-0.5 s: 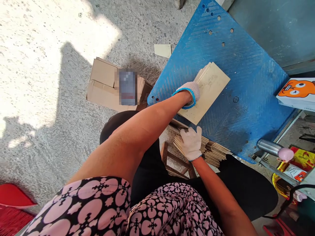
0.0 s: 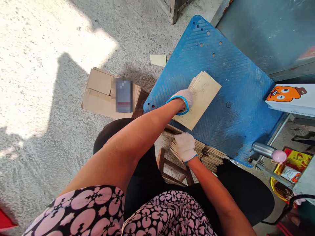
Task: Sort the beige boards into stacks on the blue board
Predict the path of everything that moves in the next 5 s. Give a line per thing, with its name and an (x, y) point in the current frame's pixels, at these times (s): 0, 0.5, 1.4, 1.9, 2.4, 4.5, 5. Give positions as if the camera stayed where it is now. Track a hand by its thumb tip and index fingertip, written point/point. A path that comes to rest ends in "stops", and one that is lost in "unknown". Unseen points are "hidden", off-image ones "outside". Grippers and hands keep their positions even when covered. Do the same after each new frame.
wide beige board: hidden (184, 137) (203, 99) (199, 101) (198, 101) (200, 93) hidden
wide beige board: hidden hidden hidden hidden hidden (199, 117) (200, 100)
left hand: (187, 105)/(187, 103) (190, 104)/(185, 101) (193, 99)/(192, 98) (189, 100)/(189, 94) (194, 98)/(190, 93) (195, 95)/(188, 99) (199, 91)/(191, 98)
right hand: (177, 141)/(176, 144) (202, 136)/(201, 136) (221, 81)/(223, 81) (217, 82)/(215, 85) (219, 84)/(213, 82) (225, 109)/(227, 111) (219, 82)/(220, 84)

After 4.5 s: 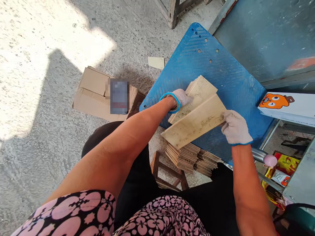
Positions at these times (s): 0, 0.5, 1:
wide beige board: (196, 121) (197, 104) (196, 103)
right hand: (221, 114)/(223, 116) (215, 87)/(216, 89) (220, 90)/(224, 89)

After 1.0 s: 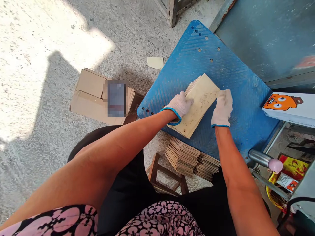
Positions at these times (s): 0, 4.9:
right hand: (222, 91)/(226, 89) (183, 173)/(185, 170)

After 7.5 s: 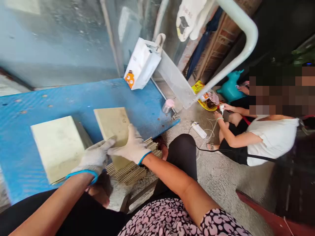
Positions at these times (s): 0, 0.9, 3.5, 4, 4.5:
right hand: (108, 156)/(132, 125) (104, 142)/(121, 120) (149, 173)/(151, 173) (150, 179)/(151, 178) (147, 177)/(148, 176)

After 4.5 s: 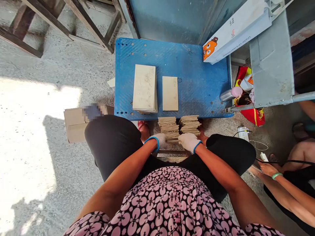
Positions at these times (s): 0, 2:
right hand: (180, 143)/(180, 143) (163, 96)/(180, 88)

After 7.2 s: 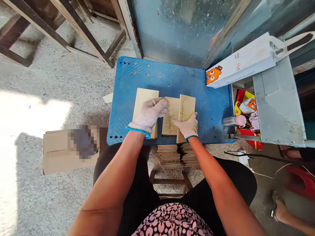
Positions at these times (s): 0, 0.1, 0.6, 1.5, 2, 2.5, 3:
narrow beige board: (186, 118) (181, 117) (173, 114) stops
left hand: (169, 100)/(167, 104) (165, 100)/(163, 104) (153, 101)/(154, 106) (158, 105)/(160, 107) (159, 106)/(162, 107) (166, 120)/(166, 121) (166, 139)/(165, 135)
right hand: (173, 122)/(196, 114) (170, 121)/(192, 113) (162, 118)/(182, 110) (164, 117)/(181, 110) (165, 115)/(182, 110) unknown

